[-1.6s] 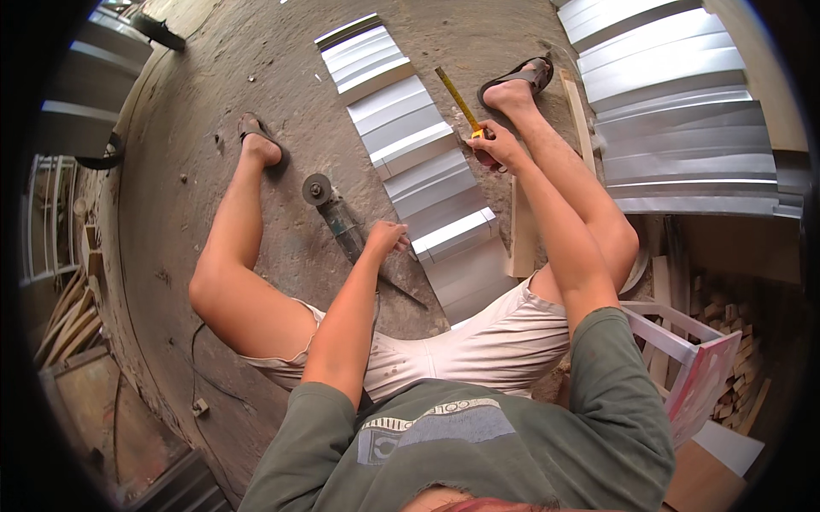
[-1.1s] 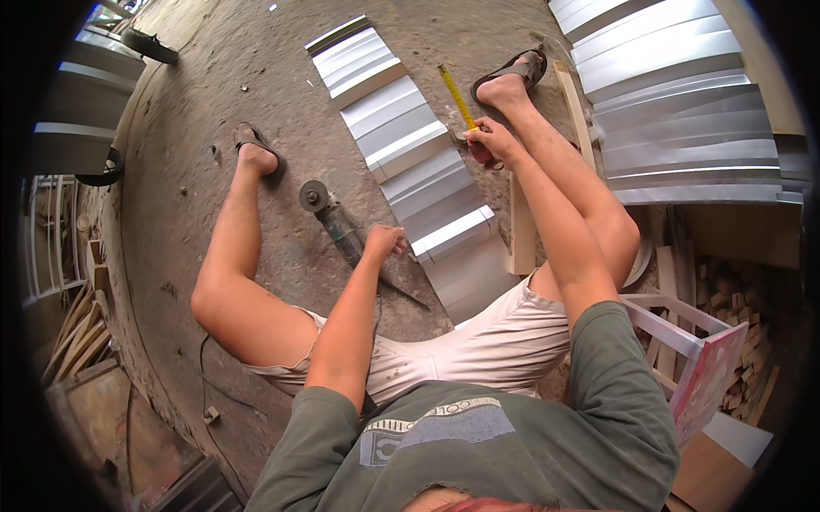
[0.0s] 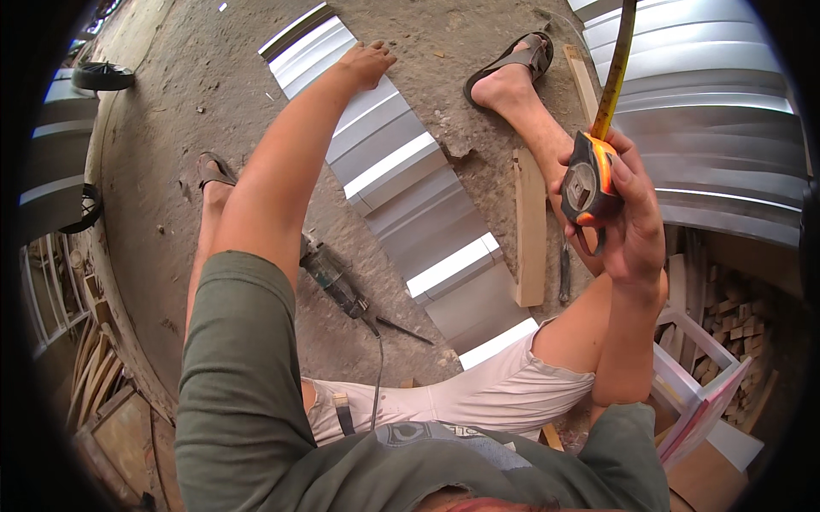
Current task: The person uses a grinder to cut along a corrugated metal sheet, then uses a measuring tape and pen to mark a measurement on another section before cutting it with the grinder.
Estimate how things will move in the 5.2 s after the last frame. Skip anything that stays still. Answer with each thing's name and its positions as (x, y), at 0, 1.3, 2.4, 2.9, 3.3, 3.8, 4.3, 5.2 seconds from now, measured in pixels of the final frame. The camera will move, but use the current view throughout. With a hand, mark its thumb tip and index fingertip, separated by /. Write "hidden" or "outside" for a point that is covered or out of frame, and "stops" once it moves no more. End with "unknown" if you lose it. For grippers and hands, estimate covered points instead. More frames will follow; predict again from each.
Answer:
narrow corrugated metal strip: (400, 192) (145, 291) (118, 16) outside hidden (209, 18) (349, 144) (394, 211)
orange and black tape measure: (589, 182) (596, 221) (419, 195) (476, 288) (463, 304) (518, 298) (580, 251) (522, 208)
angle grinder: (331, 276) (331, 276) (331, 276) (331, 276) (331, 276) (331, 276) (331, 276) (316, 265)
right hand: (625, 159)/(594, 131) (622, 190)/(597, 157) (398, 203)/(406, 194) (452, 311)/(457, 304) (449, 319)/(422, 294) (511, 326)/(490, 295) (586, 252)/(557, 214) (501, 199)/(516, 181)

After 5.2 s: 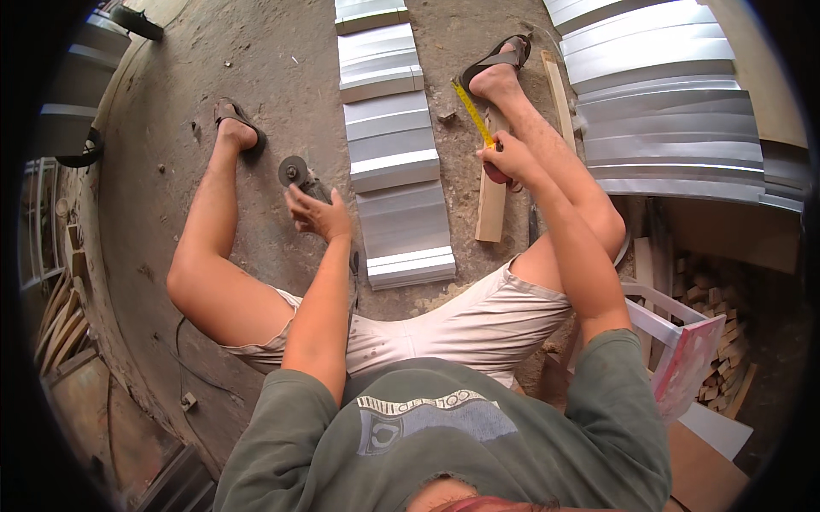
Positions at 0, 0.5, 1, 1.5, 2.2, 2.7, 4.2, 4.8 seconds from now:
orange and black tape measure: (497, 165) (488, 180) (480, 193) (410, 207) (390, 251) (366, 208) (340, 189) (333, 192)
angle grinder: (311, 195) (311, 194) (308, 194) (310, 198) (312, 198) (320, 213) stops
black pen: (355, 275) (355, 275) (355, 275) (355, 275) (355, 275) (355, 275) (391, 256) (462, 134)
left hand: (334, 189)/(294, 188) (333, 193)/(311, 203) (331, 202)/(301, 206) (337, 204)/(297, 209) (336, 206)/(294, 204) (371, 197)/(372, 203) (370, 179)/(355, 189) (363, 180)/(346, 193)
right hand: (480, 153)/(493, 145) (490, 182)/(510, 146) (464, 193)/(484, 184) (394, 194)/(415, 199) (368, 245)/(391, 224) (362, 192)/(364, 198) (385, 242)/(391, 242) (455, 130)/(452, 132)

